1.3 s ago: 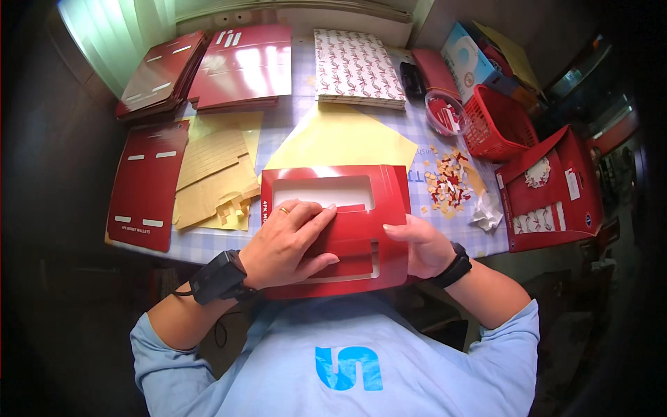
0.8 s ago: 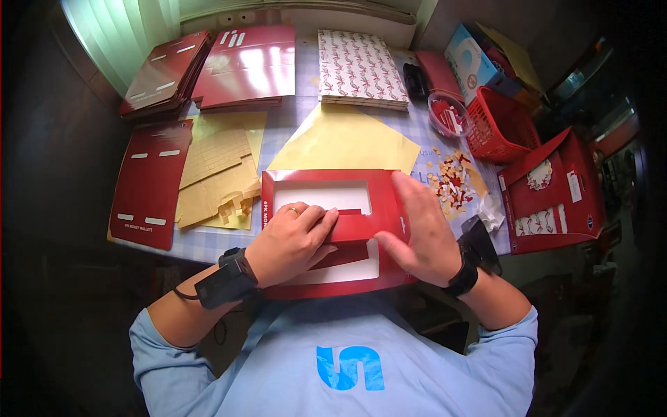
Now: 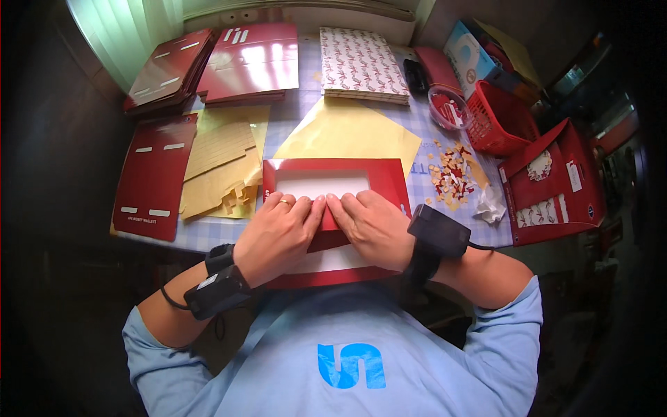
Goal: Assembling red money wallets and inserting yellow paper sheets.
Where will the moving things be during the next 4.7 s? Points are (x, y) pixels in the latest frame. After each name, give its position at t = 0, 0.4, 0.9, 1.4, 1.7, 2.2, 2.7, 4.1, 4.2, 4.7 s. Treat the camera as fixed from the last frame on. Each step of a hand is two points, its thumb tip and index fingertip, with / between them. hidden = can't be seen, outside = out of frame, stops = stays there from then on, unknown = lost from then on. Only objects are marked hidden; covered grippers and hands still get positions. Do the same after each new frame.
red cardboard wallet box with two windows: (335, 220) (335, 218) (332, 216) (335, 218) (336, 216) (341, 214) (368, 191) (348, 210) stops
left hand: (298, 237)/(317, 200) (302, 230)/(314, 196) (305, 232)/(312, 191) (320, 245)/(313, 195) (319, 243)/(312, 194) (306, 240)/(304, 188) (138, 305)/(120, 285) (321, 243)/(319, 190) (321, 244)/(319, 190) (311, 237)/(317, 187)
right hand: (349, 227)/(332, 195) (345, 222)/(328, 188) (331, 236)/(324, 188) (326, 243)/(326, 188) (328, 240)/(329, 186) (345, 245)/(339, 195) (395, 193)/(371, 161) (332, 240)/(332, 188) (331, 241)/(332, 188) (356, 227)/(359, 176)

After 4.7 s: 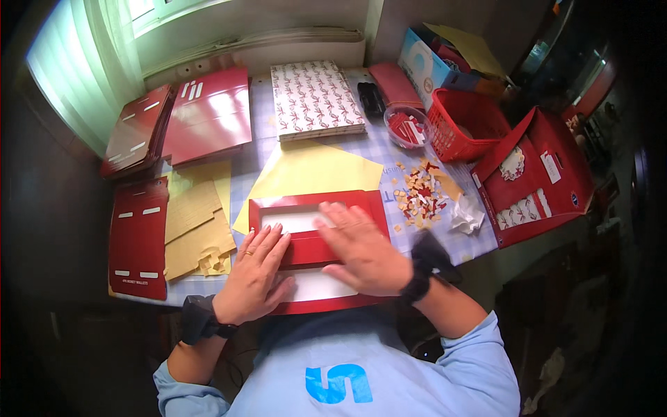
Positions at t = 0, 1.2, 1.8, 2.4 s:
red cardboard wallet box with two windows: (319, 249) (315, 236) stops
left hand: (289, 282)/(285, 235) (295, 257)/(268, 207) (274, 212)/(262, 179) (265, 193)/(265, 180)
right hand: (328, 267)/(322, 220) (364, 222)/(361, 190) (341, 131)/(342, 104) (339, 130)/(333, 122)

